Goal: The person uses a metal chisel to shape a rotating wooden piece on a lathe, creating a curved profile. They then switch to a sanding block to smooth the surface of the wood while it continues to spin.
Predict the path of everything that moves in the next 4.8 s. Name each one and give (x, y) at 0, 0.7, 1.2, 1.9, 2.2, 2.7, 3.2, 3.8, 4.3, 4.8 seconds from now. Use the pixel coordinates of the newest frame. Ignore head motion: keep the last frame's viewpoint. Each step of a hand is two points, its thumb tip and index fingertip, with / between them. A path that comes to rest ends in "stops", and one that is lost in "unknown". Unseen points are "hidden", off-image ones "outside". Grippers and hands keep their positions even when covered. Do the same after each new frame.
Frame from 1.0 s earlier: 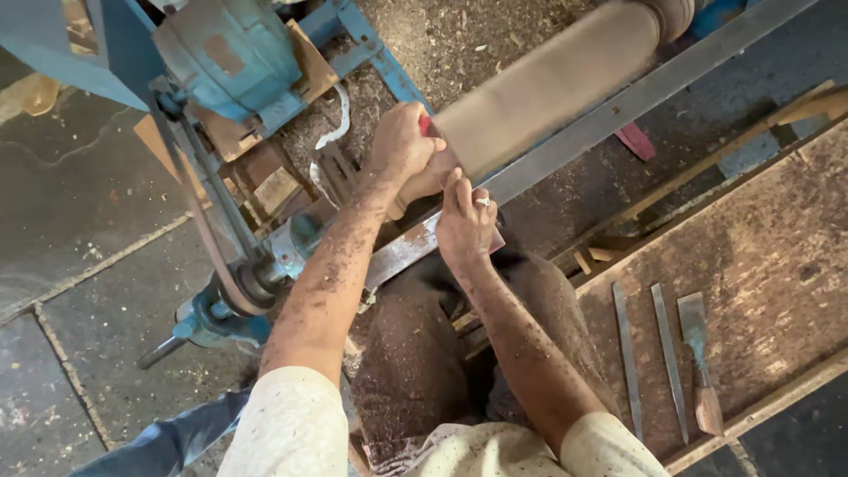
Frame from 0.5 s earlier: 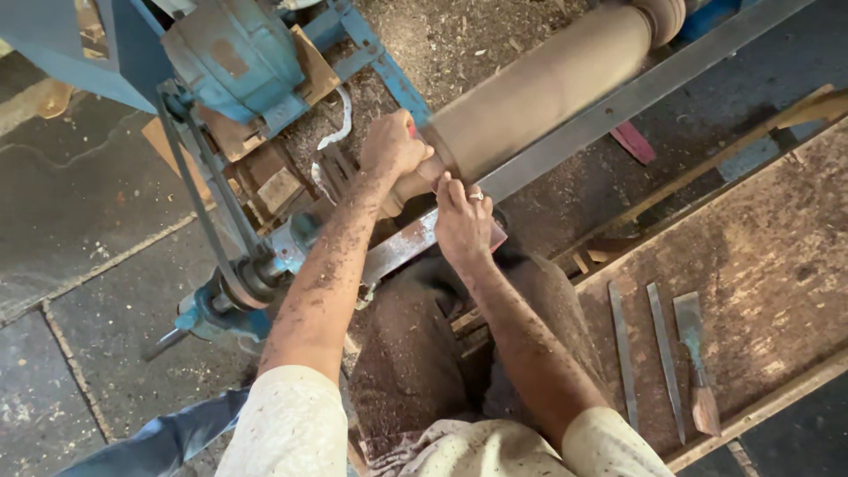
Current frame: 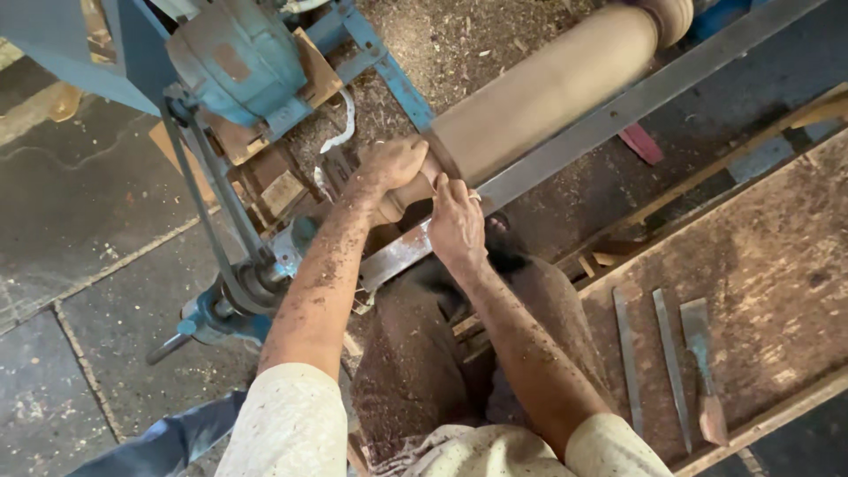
reddish sandpaper strip: (441, 176) (439, 192) (435, 177) (438, 198) (436, 200) (422, 209) (430, 219) (436, 233) (442, 250) (538, 240)
left hand: (422, 153)/(421, 147) (408, 146)/(413, 139) (422, 145)/(419, 144) (421, 147)/(422, 132) (413, 155)/(410, 135) (416, 185)/(405, 175) (408, 197)/(403, 169) (429, 172)/(430, 156) (414, 170)/(411, 171) (352, 258)/(340, 251)
right hand: (437, 199)/(440, 174) (429, 214)/(434, 173) (436, 199)/(438, 174) (420, 222)/(436, 178) (421, 225)/(429, 185) (428, 223)/(428, 212) (408, 207)/(434, 221) (435, 193)/(447, 210) (413, 210)/(436, 216) (540, 246)/(548, 253)

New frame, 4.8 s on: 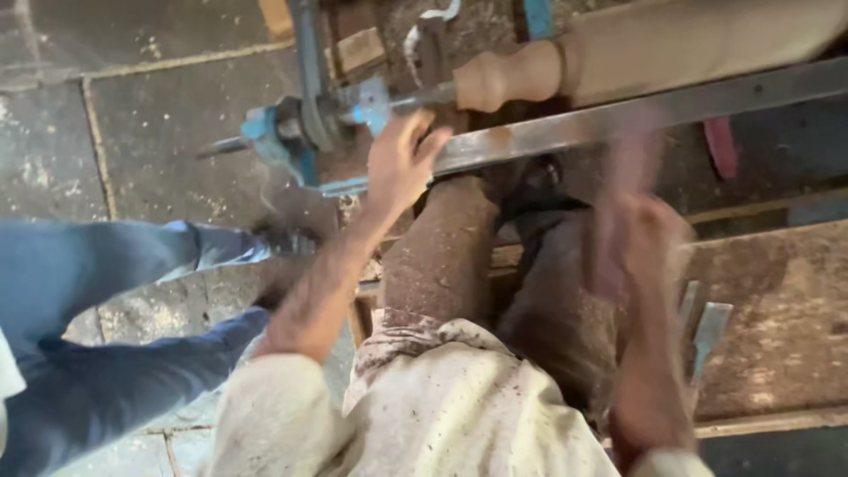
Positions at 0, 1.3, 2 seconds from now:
reddish sandpaper strip: (623, 205) (674, 342) outside
flat narrow steel chisel: hidden (700, 307) outside
tapered narrow steel chisel: (686, 311) (710, 331) hidden
wide chisel with wooden handle: (698, 364) (728, 362) outside
left hand: (440, 144)/(429, 132) (347, 186)/(367, 204) outside
right hand: (624, 212)/(625, 222) (667, 350)/(696, 341) outside

